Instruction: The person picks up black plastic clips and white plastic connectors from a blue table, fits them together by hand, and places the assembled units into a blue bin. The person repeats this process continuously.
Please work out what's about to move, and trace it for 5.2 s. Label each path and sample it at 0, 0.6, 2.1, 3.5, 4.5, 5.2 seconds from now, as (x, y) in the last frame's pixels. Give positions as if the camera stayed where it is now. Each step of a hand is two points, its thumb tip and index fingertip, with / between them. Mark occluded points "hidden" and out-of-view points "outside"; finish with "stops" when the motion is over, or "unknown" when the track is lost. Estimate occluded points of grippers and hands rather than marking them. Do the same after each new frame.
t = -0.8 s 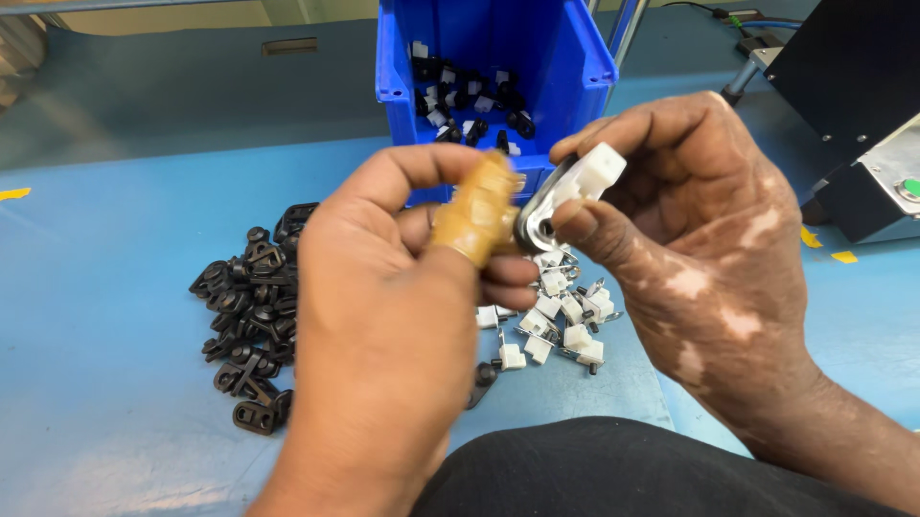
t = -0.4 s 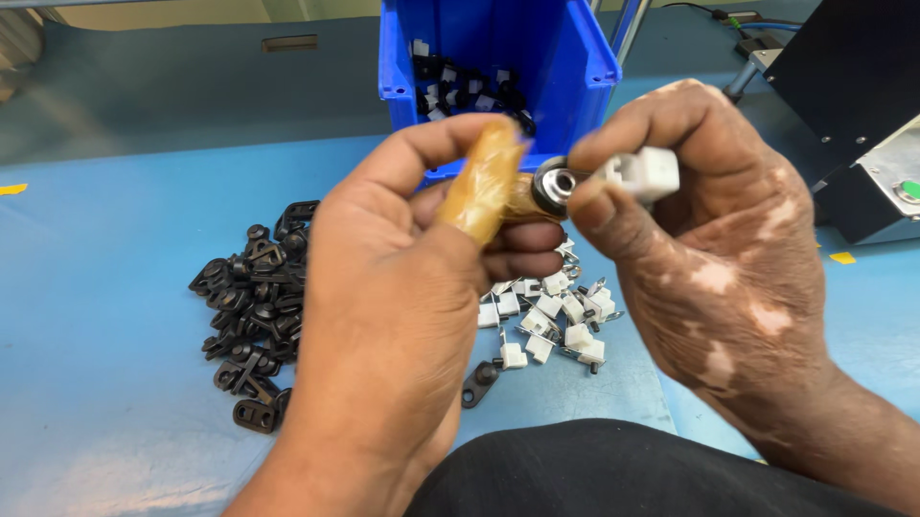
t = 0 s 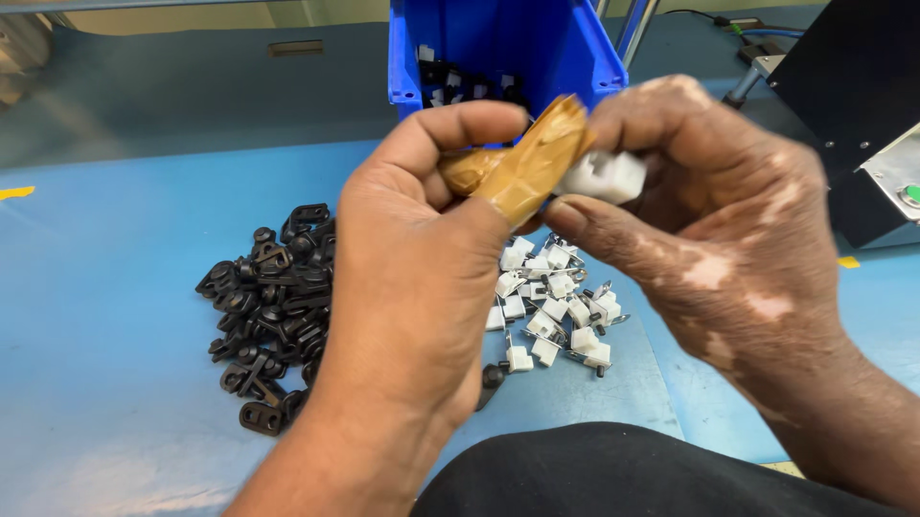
black plastic clip: (571, 200) (567, 222) hidden hidden hidden hidden
white plastic connector: (604, 177) (603, 207) hidden hidden hidden hidden
black plastic clip: hidden hidden (415, 410) (517, 394) (495, 274) (544, 226)
white plastic connector: hidden hidden hidden (597, 251) (545, 262) (574, 208)
left hand: (546, 139)/(532, 105) (549, 171)/(546, 127) (428, 434)/(412, 382) (519, 407)/(509, 381) (473, 269)/(503, 282) (564, 260)/(552, 189)
right hand: (572, 211)/(582, 158) (587, 244)/(601, 186) (520, 363)/(515, 367) (599, 259)/(601, 245) (552, 282)/(556, 247) (575, 222)/(579, 201)

